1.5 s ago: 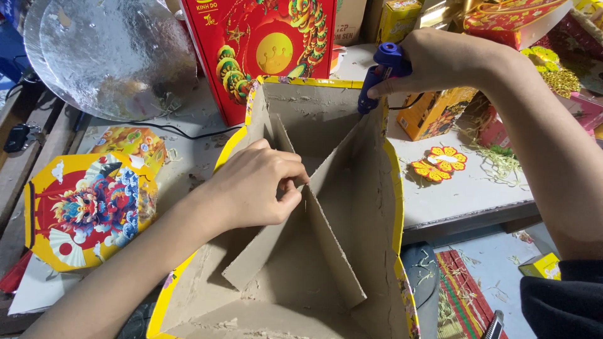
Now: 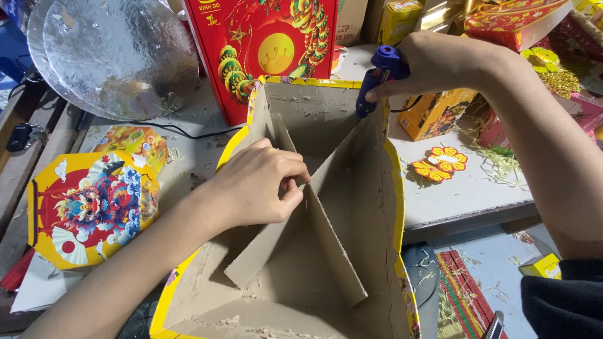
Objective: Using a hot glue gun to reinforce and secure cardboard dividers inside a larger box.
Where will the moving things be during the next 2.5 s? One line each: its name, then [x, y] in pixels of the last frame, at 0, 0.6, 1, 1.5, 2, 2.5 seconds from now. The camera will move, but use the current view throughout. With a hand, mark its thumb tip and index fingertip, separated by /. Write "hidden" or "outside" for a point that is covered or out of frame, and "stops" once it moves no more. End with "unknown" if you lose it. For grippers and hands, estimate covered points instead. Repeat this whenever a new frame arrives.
blue hot glue gun: [380, 76] [376, 82] [375, 83] [503, 24] [513, 156] [406, 185]
left hand: [291, 185]/[298, 184] [290, 185]/[297, 184] [290, 185]/[297, 184] [290, 184]/[299, 183] [295, 179]/[285, 182] [193, 276]/[181, 216]
right hand: [377, 97]/[406, 84] [375, 103]/[403, 92] [374, 104]/[399, 91] [487, 50]/[486, 45] [475, 160]/[509, 136] [400, 191]/[396, 178]

